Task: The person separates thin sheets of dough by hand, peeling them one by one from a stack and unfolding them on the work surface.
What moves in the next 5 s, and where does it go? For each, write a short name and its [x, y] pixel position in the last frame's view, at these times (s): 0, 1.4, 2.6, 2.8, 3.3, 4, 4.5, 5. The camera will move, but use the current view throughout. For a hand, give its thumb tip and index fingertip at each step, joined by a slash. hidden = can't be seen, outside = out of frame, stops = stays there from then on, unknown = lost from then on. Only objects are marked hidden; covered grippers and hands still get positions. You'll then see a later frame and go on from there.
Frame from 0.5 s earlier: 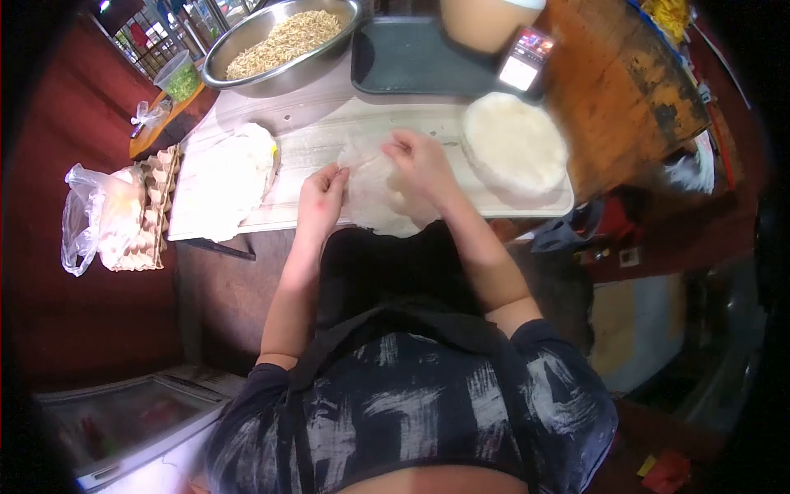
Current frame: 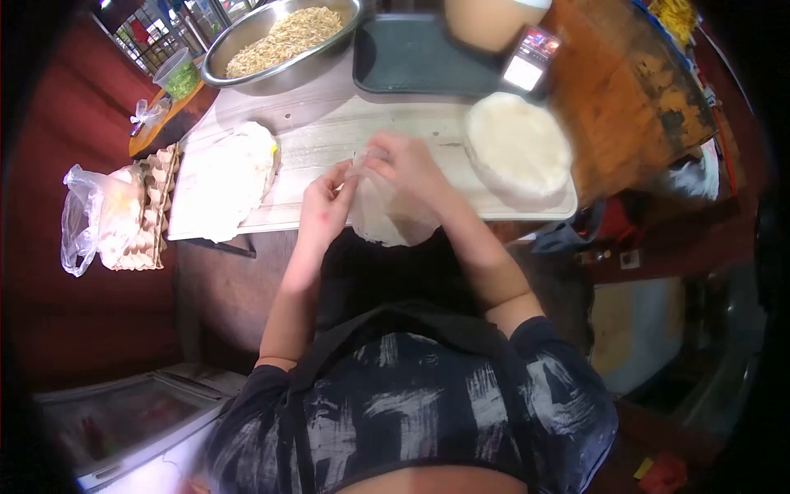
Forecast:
thin translucent dough sheet: [393, 203] [385, 211] [369, 170] [376, 174] [367, 182] [371, 181] [377, 168] [367, 174]
left hand: [355, 173]/[356, 161] [346, 178]/[345, 173] [306, 151]/[316, 165] [318, 146]/[328, 158] [322, 145]/[326, 155] [279, 143]/[287, 152] [277, 143]/[281, 149] [359, 232]/[363, 208]
right hand: [368, 158]/[374, 149] [359, 171]/[365, 161] [402, 130]/[401, 135] [400, 125]/[394, 128] [384, 131]/[386, 140] [436, 114]/[437, 124] [443, 109]/[450, 113] [392, 227]/[386, 211]

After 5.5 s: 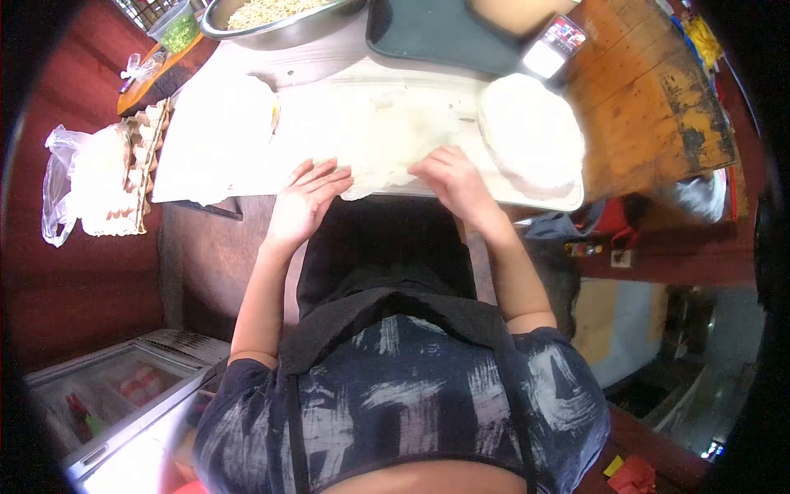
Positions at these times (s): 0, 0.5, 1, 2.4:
thin translucent dough sheet: [373, 142] [371, 141] [373, 146] [396, 155]
left hand: [335, 189]/[347, 176] [329, 189]/[341, 176] [318, 185]/[331, 170] [388, 107]/[383, 102]
right hand: [425, 173]/[418, 167] [435, 167]/[428, 161] [437, 171]/[431, 157] [402, 108]/[412, 103]

